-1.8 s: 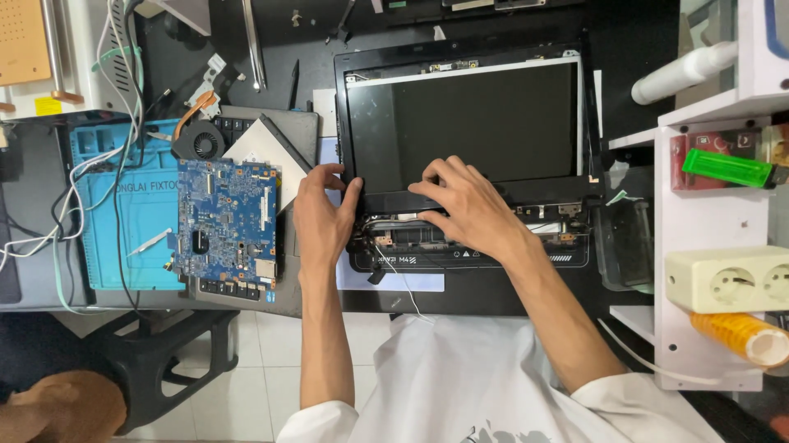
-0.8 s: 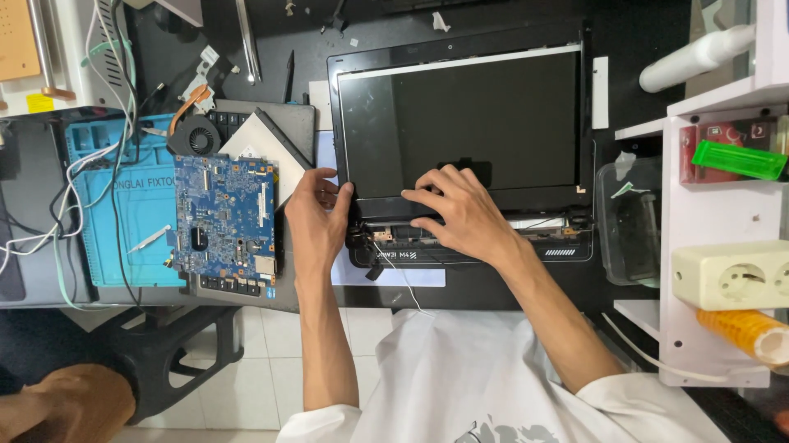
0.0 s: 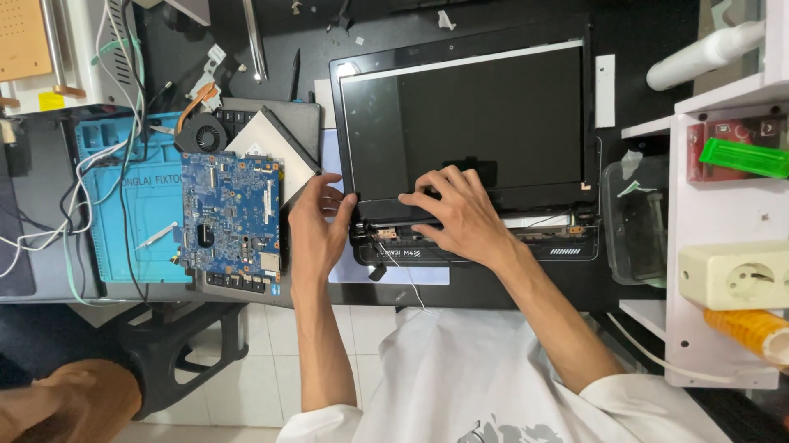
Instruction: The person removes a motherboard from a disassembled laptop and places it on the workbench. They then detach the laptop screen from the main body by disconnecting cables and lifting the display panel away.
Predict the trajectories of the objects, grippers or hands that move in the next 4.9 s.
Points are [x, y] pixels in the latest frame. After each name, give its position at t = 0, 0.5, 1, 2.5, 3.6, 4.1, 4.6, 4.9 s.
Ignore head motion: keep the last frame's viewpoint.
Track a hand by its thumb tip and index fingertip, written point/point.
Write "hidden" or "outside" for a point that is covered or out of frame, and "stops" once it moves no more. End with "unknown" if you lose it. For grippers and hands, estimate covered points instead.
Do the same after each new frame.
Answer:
left hand: [349, 196]/[339, 178] [369, 241]/[358, 219] [365, 237]/[361, 223] [361, 232]/[363, 220] [351, 230]/[341, 215] [360, 233]/[354, 224] [362, 235]/[356, 222] [362, 232]/[360, 217]
right hand: [417, 232]/[405, 199] [417, 233]/[408, 201] [419, 233]/[409, 200] [427, 223]/[409, 201] [422, 215]/[405, 195] [421, 224]/[404, 197] stops

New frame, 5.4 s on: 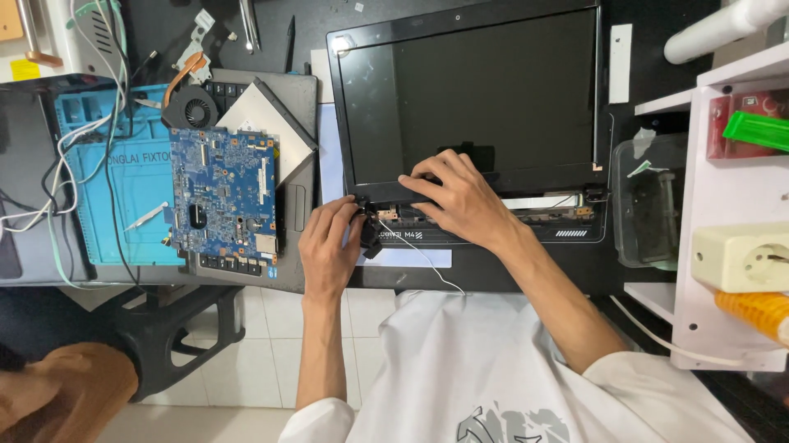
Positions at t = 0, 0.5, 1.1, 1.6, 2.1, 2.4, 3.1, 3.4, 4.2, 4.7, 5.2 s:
left hand: [358, 217]/[355, 205] [353, 222]/[356, 211] [359, 218]/[349, 205] [355, 215]/[347, 208] [351, 209]/[343, 199] [350, 207]/[346, 196] [350, 206]/[350, 209] [350, 205]/[351, 213] [350, 207]/[349, 218] [351, 215]/[346, 211] [335, 211]/[343, 190]
right hand: [418, 209]/[404, 182] [419, 210]/[404, 184] [418, 210]/[402, 179] [407, 202]/[402, 167] [401, 198]/[399, 159] [402, 197]/[398, 159] [400, 197]/[394, 164] [400, 195]/[394, 164] [400, 196]/[394, 167] stops

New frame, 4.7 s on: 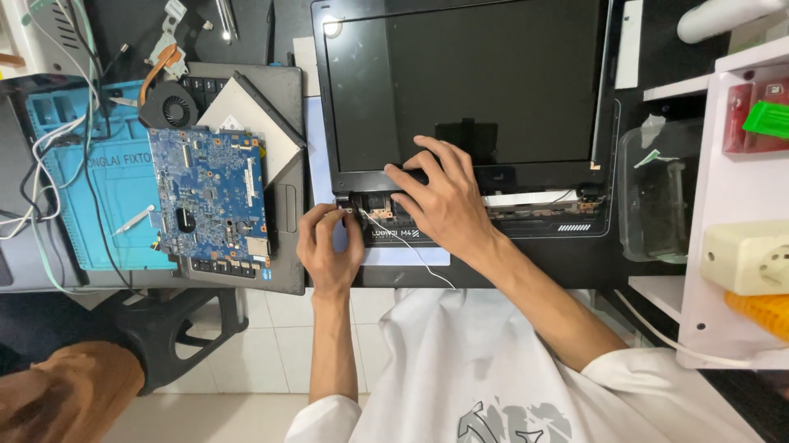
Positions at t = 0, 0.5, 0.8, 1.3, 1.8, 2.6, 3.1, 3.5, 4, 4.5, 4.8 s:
left hand: [345, 215]/[339, 213] [327, 212]/[335, 192] [335, 216]/[337, 190] [331, 216]/[328, 199] [328, 215]/[331, 197] [344, 218]/[349, 205] [349, 224]/[353, 209] [351, 225]/[355, 209] [359, 232]/[351, 212] [368, 230]/[360, 203] [381, 217]/[371, 192]
right hand: [398, 197]/[389, 169] [398, 198]/[390, 171] [405, 189]/[392, 171] [418, 190]/[388, 173] [424, 186]/[391, 168] [434, 192]/[399, 177] [431, 198]/[403, 182] [429, 198]/[405, 183] [562, 146]/[621, 93] [597, 130]/[635, 86] [604, 146]/[631, 95]

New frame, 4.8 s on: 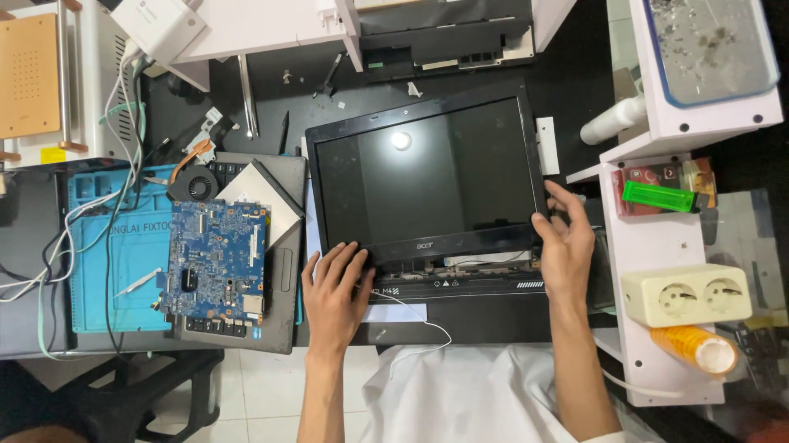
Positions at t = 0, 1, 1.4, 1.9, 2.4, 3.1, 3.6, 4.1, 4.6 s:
black Acer laptop screen with bezel: [425, 180] [415, 169] [420, 166] [435, 162] [432, 158] [424, 166] [429, 152] stops
left hand: [368, 271]/[361, 250] [394, 233]/[405, 216] [405, 229]/[419, 216] [459, 231]/[481, 208] [450, 227]/[474, 206] [455, 235]/[479, 214] [489, 231]/[514, 211] [499, 232]/[521, 215] [503, 232]/[510, 213]
right hand: [534, 219]/[547, 184] [528, 220]/[529, 187] [531, 211]/[532, 179] [551, 201]/[551, 175] [548, 206]/[524, 211] [542, 217]/[523, 235] [535, 216]/[520, 235] [533, 217]/[522, 236] [532, 218]/[511, 238]

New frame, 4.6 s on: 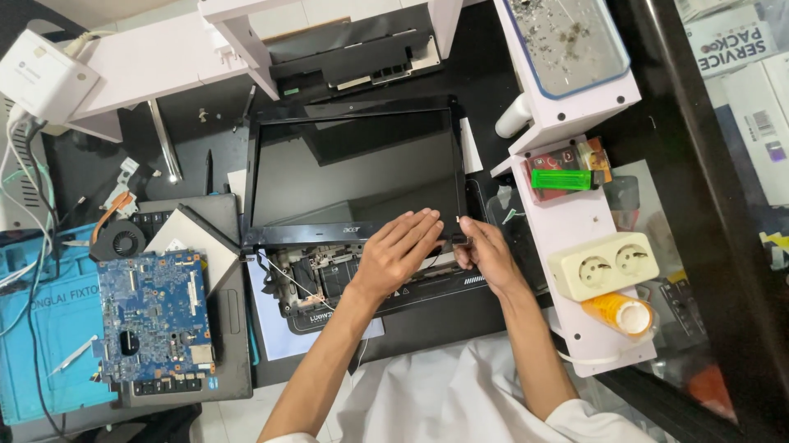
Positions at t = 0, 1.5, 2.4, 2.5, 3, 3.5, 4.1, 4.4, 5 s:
left hand: [437, 239]/[439, 221] [440, 256]/[436, 247] [437, 262]/[441, 243] [436, 262]/[441, 243] [438, 260]/[440, 242] [439, 261]/[440, 243] [441, 257]/[435, 242] [436, 237]/[435, 212] [437, 233]/[437, 204]
right hand: [466, 219]/[452, 241] [454, 248]/[454, 233] [457, 250]/[460, 233] [457, 250]/[460, 234] [455, 248]/[456, 230] [458, 245]/[459, 229] [458, 242]/[463, 226] [459, 243]/[462, 225] [456, 243]/[470, 218]

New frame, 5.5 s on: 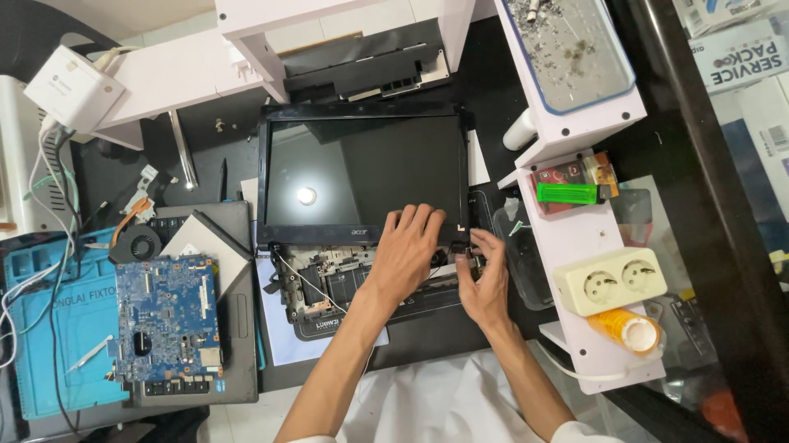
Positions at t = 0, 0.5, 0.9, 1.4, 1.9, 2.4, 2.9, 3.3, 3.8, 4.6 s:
left hand: [427, 247]/[438, 214] [431, 249]/[438, 217] [433, 252]/[437, 224] [436, 251]/[438, 222] [434, 249]/[431, 223] [430, 252]/[432, 224] [429, 254]/[436, 225] [425, 253]/[434, 224] [436, 252]/[438, 230] [436, 278]/[434, 268]
right hand: [460, 254]/[476, 230] [453, 258]/[477, 227] [455, 257]/[473, 223] [456, 255]/[474, 225] [457, 256]/[472, 221] [472, 255]/[471, 224] [464, 217]/[467, 224] stops

